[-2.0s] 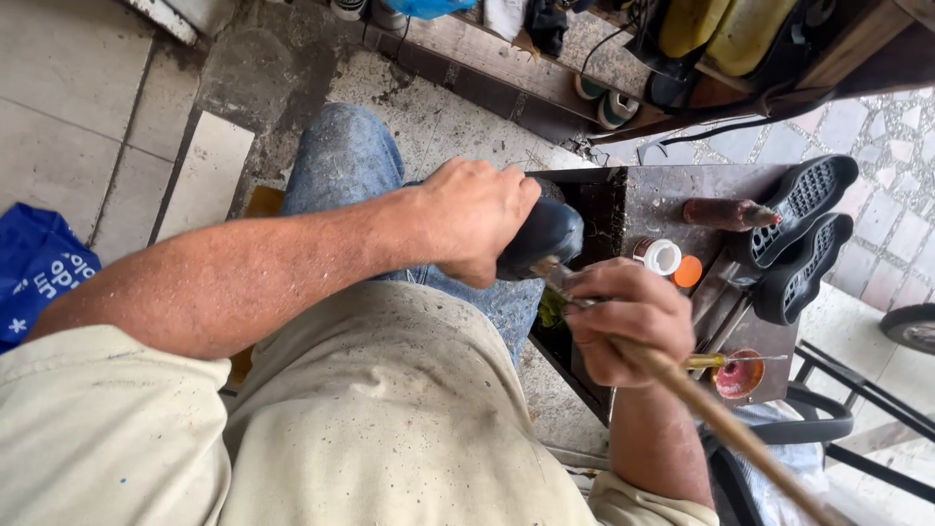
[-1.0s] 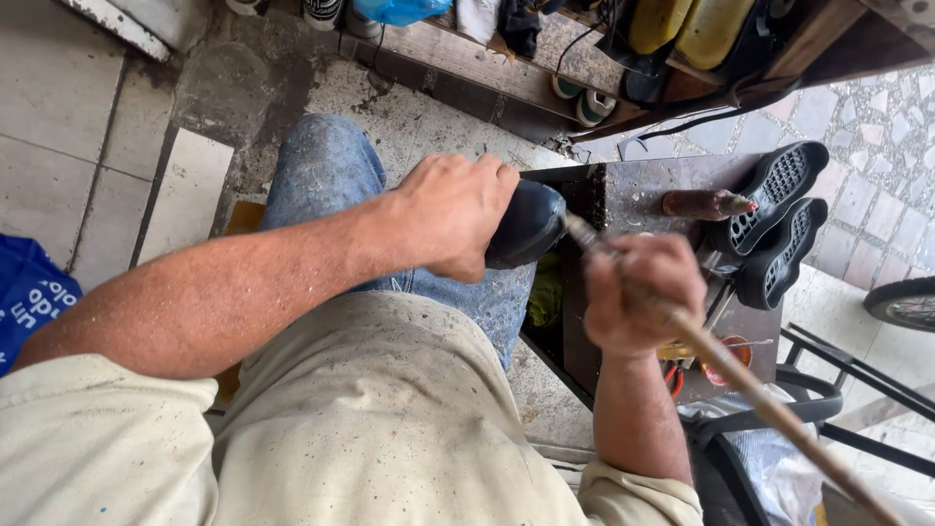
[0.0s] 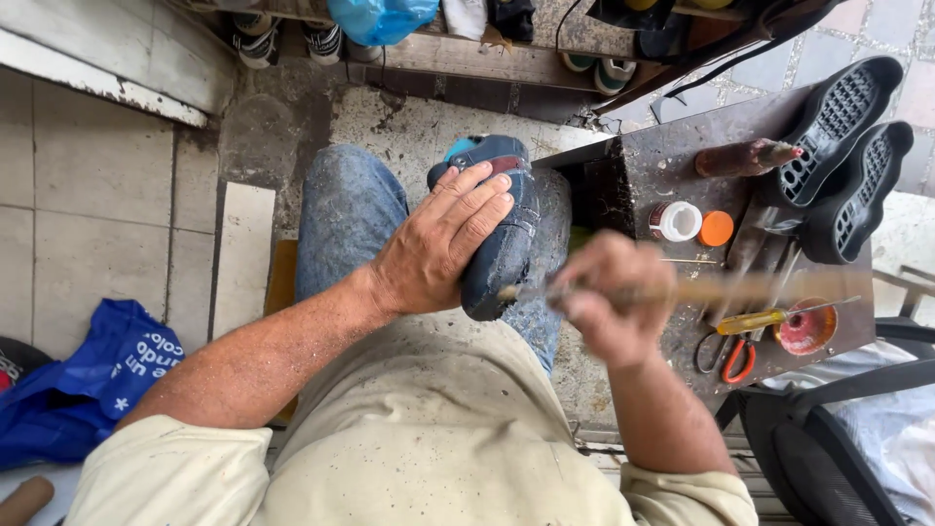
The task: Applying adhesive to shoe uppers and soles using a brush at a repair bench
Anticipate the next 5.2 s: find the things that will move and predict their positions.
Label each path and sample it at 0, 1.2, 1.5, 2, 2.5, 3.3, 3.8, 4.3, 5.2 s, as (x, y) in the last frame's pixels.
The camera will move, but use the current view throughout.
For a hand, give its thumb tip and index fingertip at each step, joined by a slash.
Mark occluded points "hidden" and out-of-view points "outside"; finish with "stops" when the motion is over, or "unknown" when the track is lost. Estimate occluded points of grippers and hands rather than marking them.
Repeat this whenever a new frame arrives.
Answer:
navy shoe with maroon stripe: (507, 234) (493, 229) (424, 176) (453, 288) (463, 284) (469, 340) (472, 358) (460, 339) (508, 359)
long wooden-handled brush: (701, 289) (693, 390) (913, 286) (816, 266) (802, 292) (826, 195) (810, 144) (721, 320) (834, 248)
left hand: (499, 258)/(511, 196) (453, 249)/(498, 173) (413, 225)/(431, 145) (473, 216)/(486, 197) (486, 204)/(489, 199) (496, 251)/(496, 194) (510, 282)/(505, 205) (492, 254)/(489, 198) (533, 318)/(518, 223)
right hand: (565, 280)/(582, 285) (517, 338)/(523, 340) (743, 233)/(752, 227) (698, 227)/(711, 223) (751, 241)/(743, 253) (666, 202)/(718, 179) (659, 163)/(706, 141) (579, 299)/(614, 300) (686, 242)/(731, 242)

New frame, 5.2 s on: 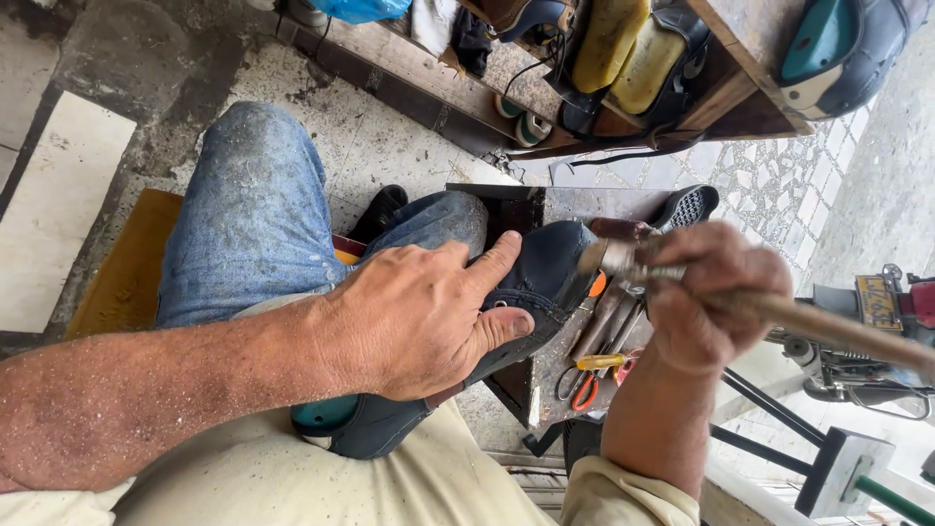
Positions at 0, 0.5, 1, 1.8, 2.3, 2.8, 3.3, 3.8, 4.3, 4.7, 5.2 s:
navy shoe with maroon stripe: (489, 358) (485, 366) (478, 354) (455, 356) (417, 323) (404, 308) (396, 309) (394, 308) (405, 308) stops
long wooden-handled brush: (767, 308) (772, 276) (741, 364) (742, 297) (645, 291) (617, 334) (607, 352) (604, 381) (629, 251) (639, 311) (661, 245)
left hand: (527, 324)/(516, 237) (525, 332)/(519, 243) (520, 315)/(510, 235) (507, 300)/(498, 227) (470, 251)/(461, 228) (457, 224)/(446, 210) (452, 225)/(440, 214) (447, 220)/(440, 210) (467, 222)/(456, 203) (460, 226)/(446, 207) (469, 231)/(466, 205)
right hand: (662, 285)/(700, 291) (668, 264)/(698, 266) (630, 324)/(646, 337) (621, 307)/(642, 298) (549, 298)/(572, 288) (507, 317)/(528, 319) (479, 326)/(491, 329) (474, 340)/(482, 348) (516, 258)/(546, 249) (518, 281)/(530, 291) (552, 249)/(563, 246)

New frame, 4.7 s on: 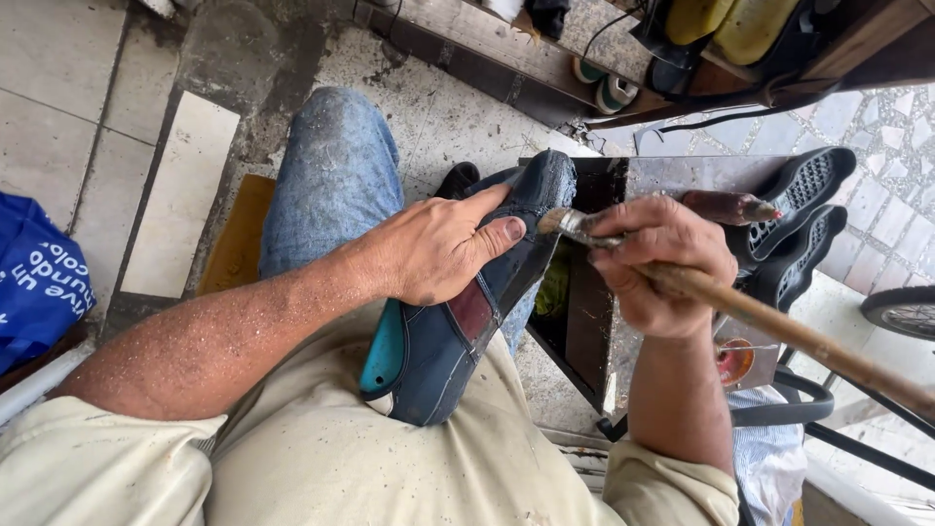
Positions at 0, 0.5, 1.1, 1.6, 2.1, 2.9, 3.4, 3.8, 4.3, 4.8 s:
navy shoe with maroon stripe: (473, 298) (475, 296) (480, 299) (450, 277) (445, 222) (483, 259) (518, 277) (530, 292) (526, 297) (534, 308)
long wooden-handled brush: (738, 307) (772, 229) (784, 191) (767, 350) (766, 317) (743, 326) (787, 354) (749, 323) (732, 395) (758, 386)
left hand: (529, 208)/(516, 186) (537, 213)/(536, 184) (543, 231)/(541, 196) (469, 239)/(492, 211) (431, 158)/(452, 168) (487, 212)/(497, 179) (552, 238)/(551, 210) (583, 257)/(574, 175) (580, 260)/(570, 174) (590, 267)/(592, 194)
right hand: (592, 268)/(604, 278) (632, 233)/(646, 229) (649, 207)/(680, 194) (658, 289)/(675, 298) (689, 255)/(696, 251) (706, 278)/(702, 286) (782, 303)/(766, 304) (660, 328)/(690, 305) (617, 370)/(635, 374) (648, 347)/(660, 354)

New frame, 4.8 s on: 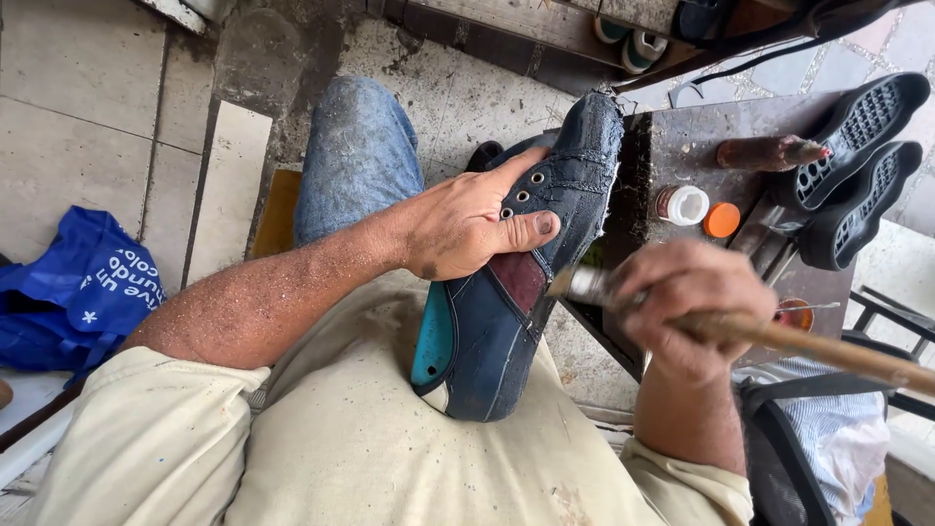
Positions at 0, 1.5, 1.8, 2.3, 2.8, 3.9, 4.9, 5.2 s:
navy shoe with maroon stripe: (514, 269) (496, 264) (498, 265) (499, 263) (498, 265) (509, 275) (506, 285) (509, 285)
long wooden-handled brush: (752, 332) (680, 317) (680, 336) (680, 325) (698, 307) (767, 201) (804, 209) (823, 165)
left hand: (556, 220)/(572, 149) (525, 206)/(535, 171) (529, 207)/(532, 176) (530, 206)/(534, 173) (531, 210)/(536, 179) (562, 221)/(535, 169) (556, 233)/(531, 174) (557, 234)/(531, 175)
right hand: (636, 300)/(648, 306) (588, 338)/(591, 340) (583, 335)/(586, 332) (587, 338)/(590, 334) (601, 302)/(603, 298) (630, 190)/(652, 197) (629, 210)/(648, 218) (639, 160)/(676, 155)

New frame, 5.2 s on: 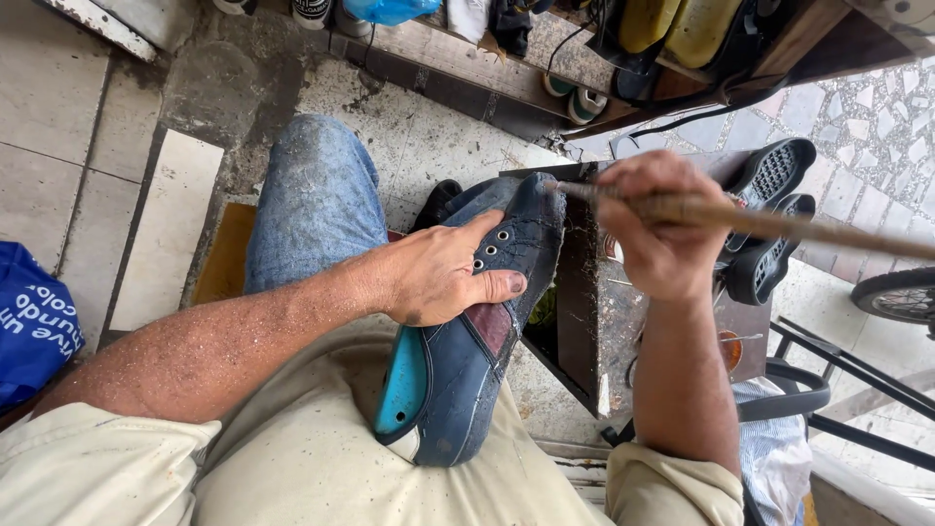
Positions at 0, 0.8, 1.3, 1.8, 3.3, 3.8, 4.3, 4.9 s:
navy shoe with maroon stripe: (479, 324) (481, 327) (472, 321) (471, 315) (511, 219) (516, 247) (526, 253) (533, 253)
long wooden-handled brush: (745, 221) (739, 174) (721, 208) (696, 328) (712, 323) (675, 332) (682, 311) (670, 403)
left hand: (526, 277)/(498, 220) (528, 279)/(502, 222) (520, 270)/(514, 214) (487, 297)/(506, 232) (475, 280)/(485, 196) (482, 270)/(503, 250) (491, 281)/(507, 271) (505, 275)/(518, 263)
right hand: (596, 211)/(627, 207) (600, 186)/(620, 189) (596, 259)/(613, 248) (533, 371)/(557, 361) (691, 272)/(683, 288) (586, 317)/(608, 305) (577, 279)/(594, 281) (546, 323)/(563, 337)

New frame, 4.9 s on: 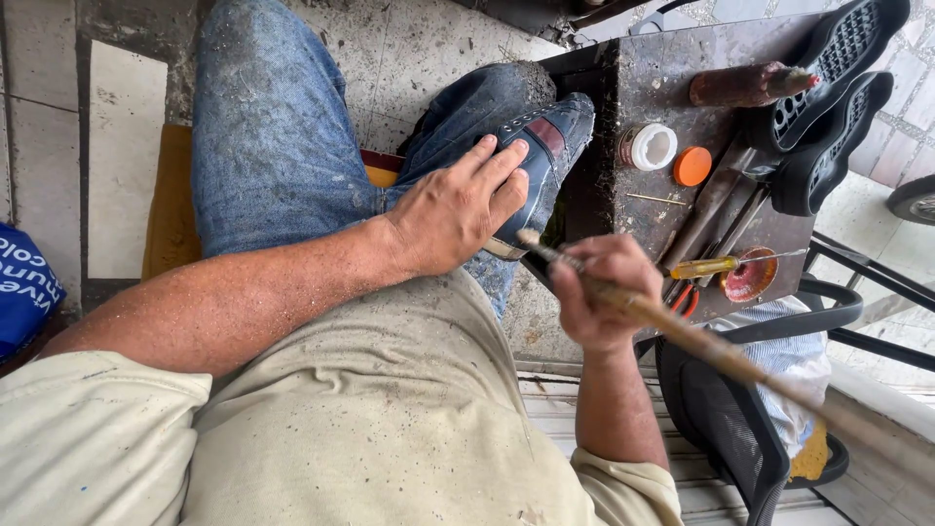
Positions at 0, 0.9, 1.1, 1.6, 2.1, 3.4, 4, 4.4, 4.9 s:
navy shoe with maroon stripe: (536, 165) (523, 174) (523, 175) (523, 170) (526, 167) (536, 168) (512, 162) (499, 168) (499, 168)
long wooden-handled brush: (716, 354) (729, 276) (736, 253) (750, 218) (736, 270) (797, 323) (723, 219) (748, 236) (781, 170)
left hand: (500, 197)/(516, 179) (479, 206)/(493, 194) (479, 206)/(493, 194) (479, 198)/(491, 190) (484, 190)/(500, 180) (505, 157)/(541, 127) (461, 183)/(481, 172) (445, 186)/(456, 180) (445, 190)/(455, 186)
right hand: (553, 257)/(576, 273) (572, 198)/(594, 206) (583, 187)/(603, 191) (573, 192)/(595, 195) (551, 232)/(578, 232) (584, 196)/(603, 216) (574, 183)/(595, 184) (590, 174)/(611, 179) (593, 146)/(615, 144)

